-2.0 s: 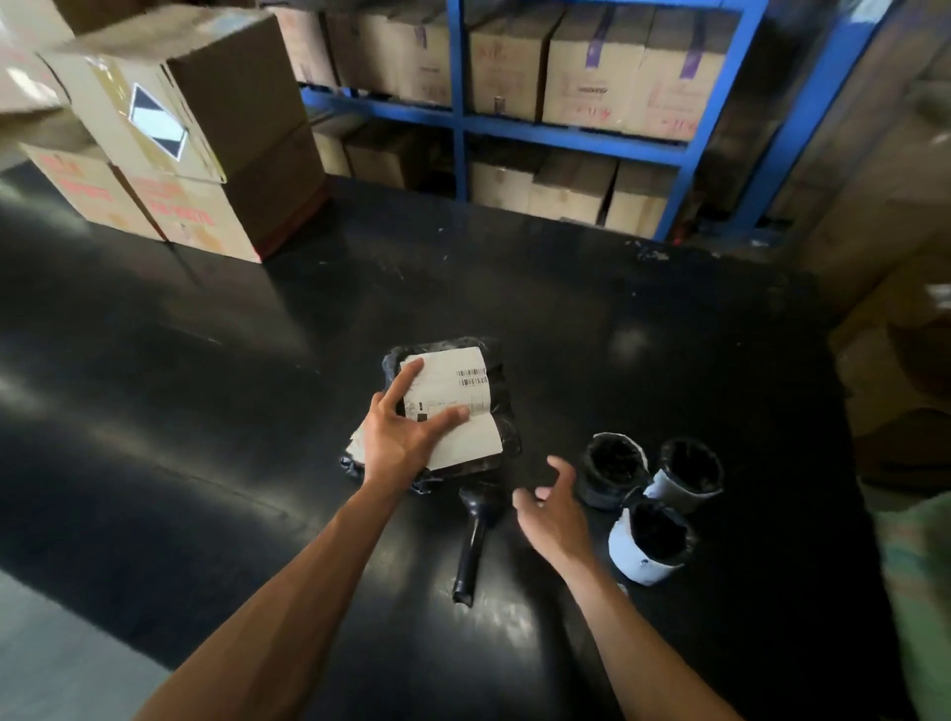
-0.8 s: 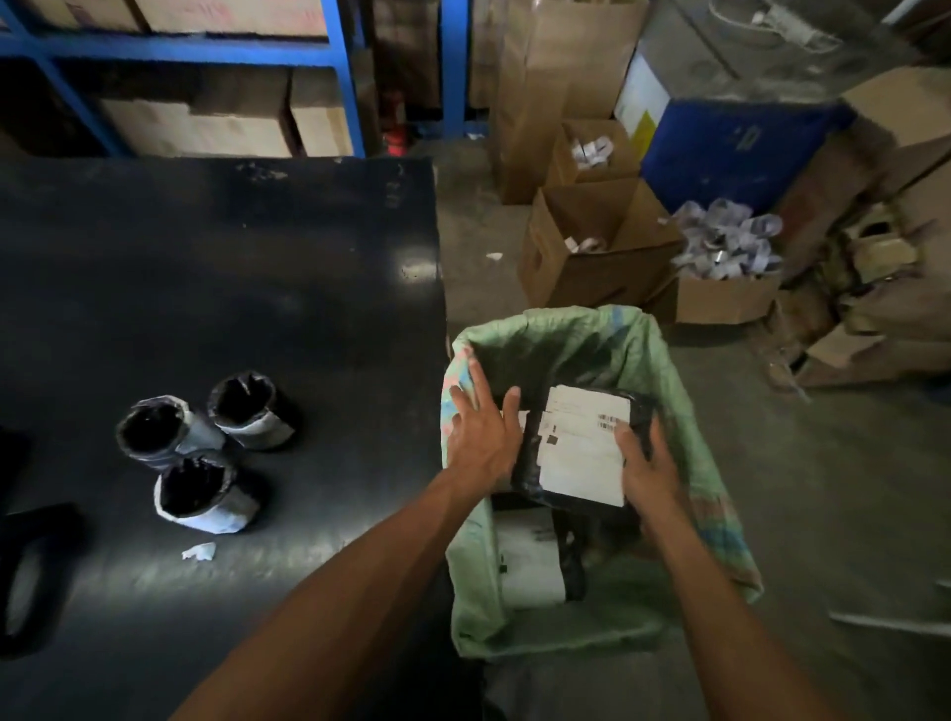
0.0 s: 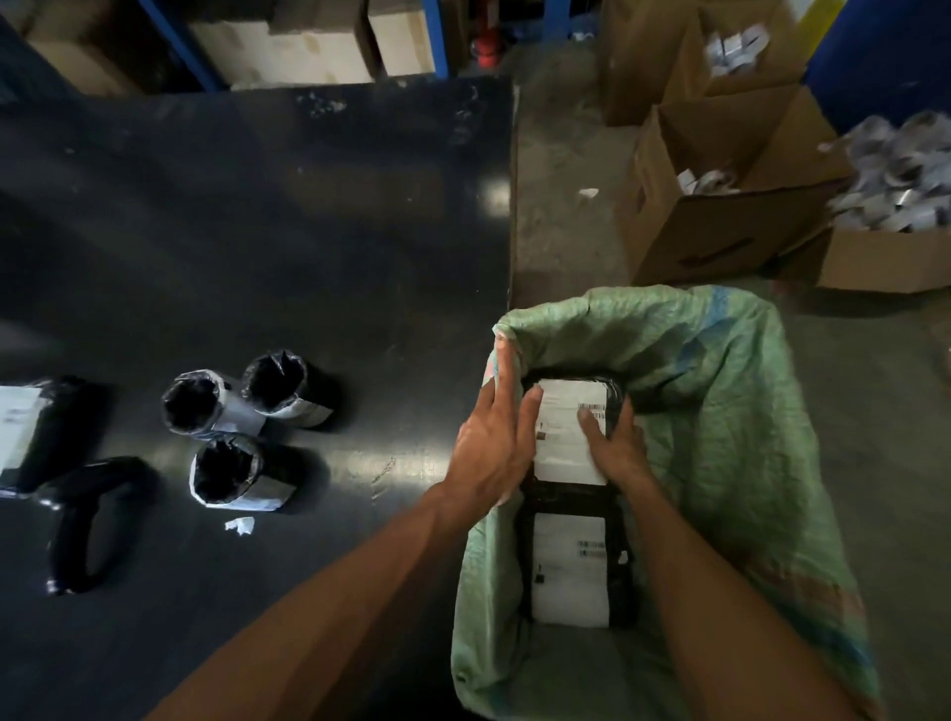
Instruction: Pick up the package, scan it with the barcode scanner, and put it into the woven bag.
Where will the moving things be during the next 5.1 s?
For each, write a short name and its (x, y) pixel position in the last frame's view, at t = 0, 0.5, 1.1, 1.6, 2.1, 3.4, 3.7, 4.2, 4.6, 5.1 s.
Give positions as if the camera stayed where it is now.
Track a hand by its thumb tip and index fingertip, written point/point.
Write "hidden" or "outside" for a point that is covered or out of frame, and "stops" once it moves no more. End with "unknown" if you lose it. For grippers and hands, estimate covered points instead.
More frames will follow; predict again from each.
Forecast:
black package with white label: (30, 431) (30, 431) (30, 431) (76, 417) (140, 417) (96, 425) (96, 432) (100, 447) (131, 433) (394, 437)
black barcode scanner: (77, 513) (77, 513) (77, 513) (77, 513) (74, 517) outside outside (156, 546) (159, 537) (159, 537)
left hand: (538, 389)/(506, 335) (542, 431)/(511, 363) (177, 418)/(173, 409) outside outside outside outside outside outside (153, 435)/(176, 376)
right hand: (582, 409)/(624, 396) (607, 428)/(635, 423) (348, 391)/(386, 374) outside/(25, 445) outside/(98, 460) outside outside (113, 530)/(174, 505) (20, 489)/(114, 441) (305, 475)/(329, 432)

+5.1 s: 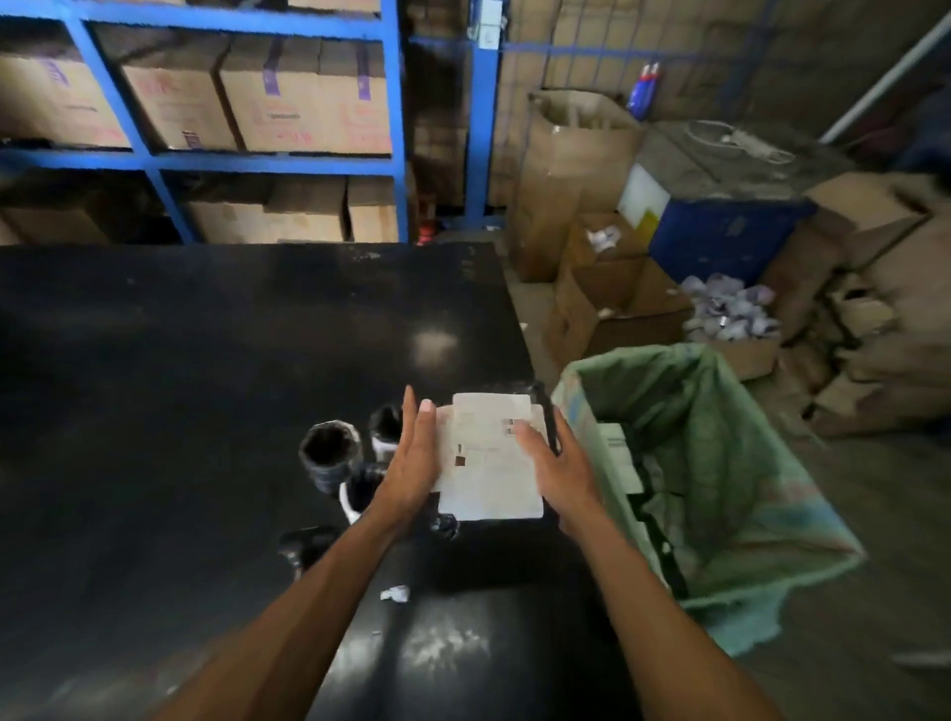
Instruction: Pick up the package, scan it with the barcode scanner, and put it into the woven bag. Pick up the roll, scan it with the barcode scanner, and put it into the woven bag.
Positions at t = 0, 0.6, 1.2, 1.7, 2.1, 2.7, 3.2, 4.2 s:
black package with white label: (492, 458) (677, 522) (637, 546) (646, 550) hidden hidden hidden hidden
black barcode scanner: (305, 550) (305, 550) (305, 550) (305, 550) (305, 550) (302, 580) (329, 555) (341, 434)
black roll with white label: (331, 455) (331, 455) (331, 455) (331, 455) (331, 455) (339, 453) (292, 438) (255, 438)
left hand: (434, 400)/(416, 378) (638, 427)/(593, 407) (626, 429)/(594, 399) (633, 439)/(594, 405) (466, 414)/(436, 394) (351, 435)/(345, 411) (276, 424)/(283, 409) (256, 480)/(228, 421)
right hand: (516, 427)/(523, 402) (669, 494)/(670, 485) (628, 528)/(668, 518) (631, 513)/(670, 498) (567, 409)/(578, 395) (272, 597)/(318, 519) (318, 560)/(314, 516) (313, 412)/(329, 387)

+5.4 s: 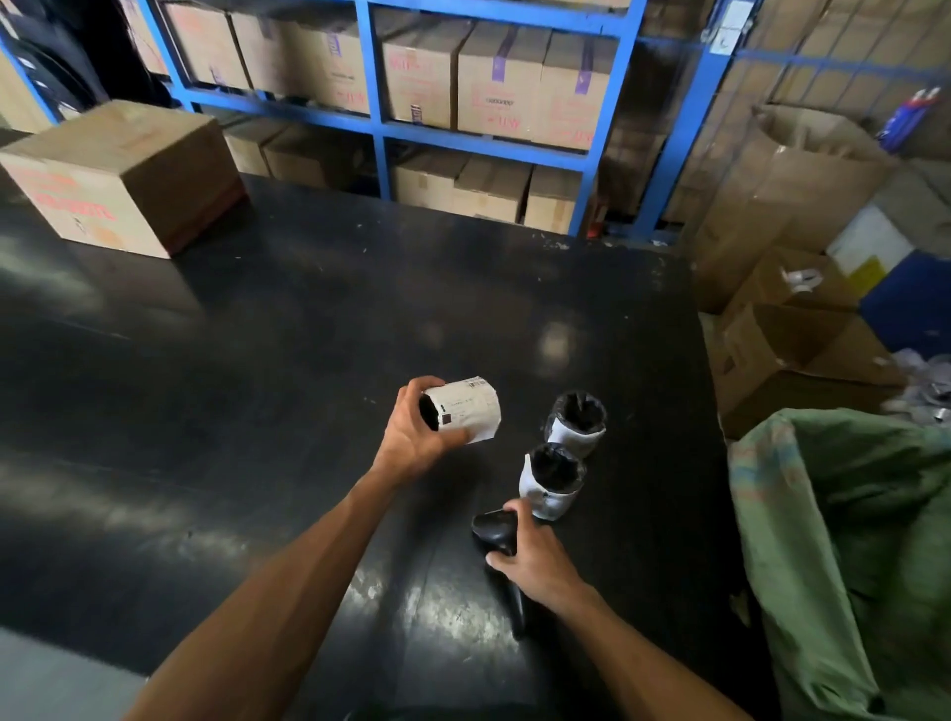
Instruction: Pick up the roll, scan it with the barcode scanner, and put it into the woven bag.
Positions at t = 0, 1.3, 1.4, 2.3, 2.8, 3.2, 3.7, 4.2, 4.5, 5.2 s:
black barcode scanner: (505, 553) (511, 541) (511, 541) (511, 541) (511, 541) (511, 541) (507, 554) (569, 482) (576, 420) (588, 456)
black roll with white label: (461, 410) (900, 535) (873, 538) (823, 533) stops
black roll with white label: (551, 480) (551, 480) (551, 480) (551, 480) (551, 480) (553, 487) (549, 486) (473, 407) (483, 404) (491, 407)
left hand: (472, 436)/(445, 389) (843, 453)/(791, 413) (826, 468)/(776, 429) (832, 450)/(782, 414) (735, 440)/(713, 414) (588, 467)/(607, 444) (534, 494)/(580, 467) (475, 431)/(472, 377) (487, 433)/(483, 382) (494, 434)/(490, 383)
right hand: (488, 559)/(505, 515) (891, 555)/(937, 508) (872, 559)/(906, 510) (825, 548)/(845, 525) (868, 462)/(879, 441) (615, 528)/(608, 496) (494, 559)/(514, 495) (562, 469)/(560, 439) (568, 390)/(572, 377) (574, 459)/(587, 417)

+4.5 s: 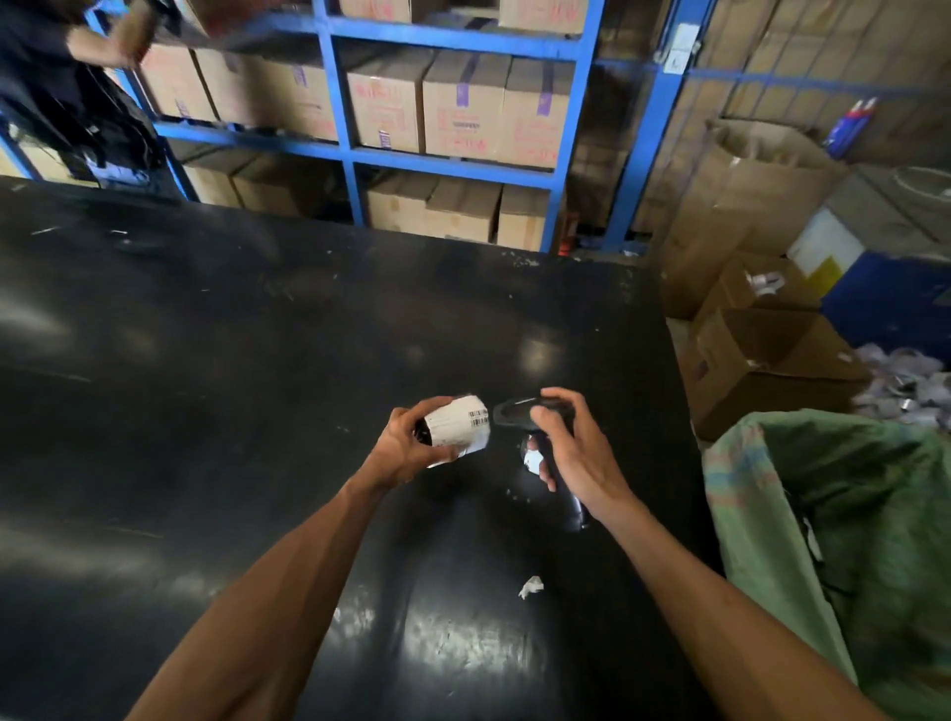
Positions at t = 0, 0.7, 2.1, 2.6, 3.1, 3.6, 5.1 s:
black barcode scanner: (544, 439) (560, 473) (596, 540) (596, 540) (596, 540) (596, 540) (599, 521)
black roll with white label: (455, 427) (462, 429) (909, 541) (830, 582) (803, 571) (828, 580) (828, 580)
black roll with white label: (535, 456) (535, 456) (535, 456) (535, 456) (535, 456) (535, 456) (527, 435)
left hand: (459, 456)/(452, 404) (465, 457)/(459, 405) (834, 500)/(783, 431) (776, 476)/(749, 422) (774, 478)/(752, 422) (805, 481)/(762, 421) (518, 447)/(543, 402)
right hand: (533, 410)/(537, 396) (545, 477)/(557, 434) (889, 541)/(939, 534) (818, 590)/(845, 572) (792, 591)/(817, 569) (852, 549)/(868, 538) (588, 510)/(596, 478)

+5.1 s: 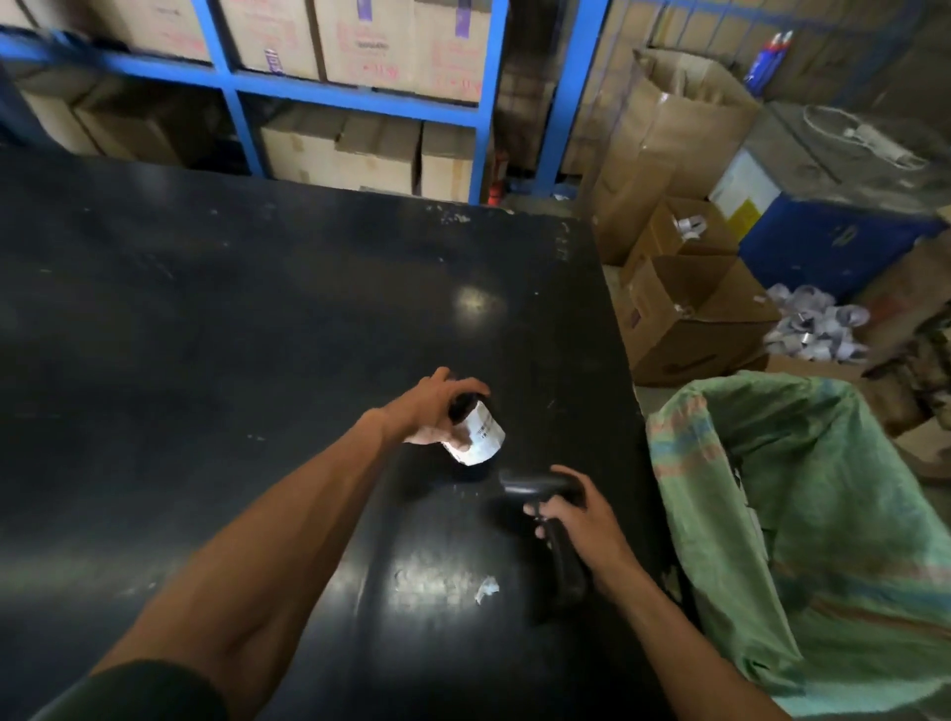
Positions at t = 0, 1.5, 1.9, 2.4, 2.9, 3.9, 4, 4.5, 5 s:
black barcode scanner: (553, 516) (541, 567) (531, 580) (521, 578) (521, 578) (521, 578) (521, 578) (521, 578) (528, 591)
black roll with white label: (471, 428) (462, 518) (493, 533) (765, 461) (832, 546) (774, 585) (791, 585) (845, 617) hidden
left hand: (462, 447)/(486, 393) (448, 529)/(477, 463) (479, 544)/(492, 475) (740, 523)/(708, 436) (762, 462)/(708, 417) (733, 442)/(698, 394) (741, 439)/(701, 393) (578, 463)/(545, 455) (484, 558)/(453, 519)
right hand: (542, 511)/(548, 472) (531, 568)/(560, 529) (525, 587)/(561, 544) (745, 438)/(767, 432) (808, 554)/(819, 516) (757, 578)/(765, 548) (763, 551)/(772, 531) (728, 459)/(740, 442) (538, 562)/(557, 519)

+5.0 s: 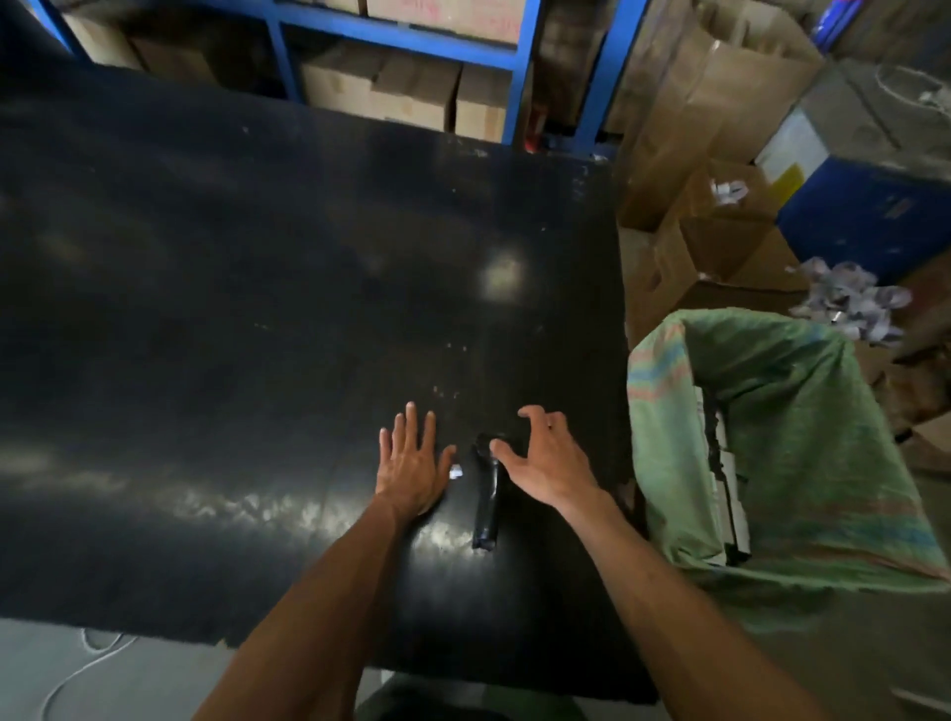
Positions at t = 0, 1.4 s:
black barcode scanner: (490, 483) (604, 467)
left hand: (450, 443)/(428, 410) (468, 458)/(449, 467)
right hand: (493, 442)/(519, 413) (589, 467)/(630, 429)

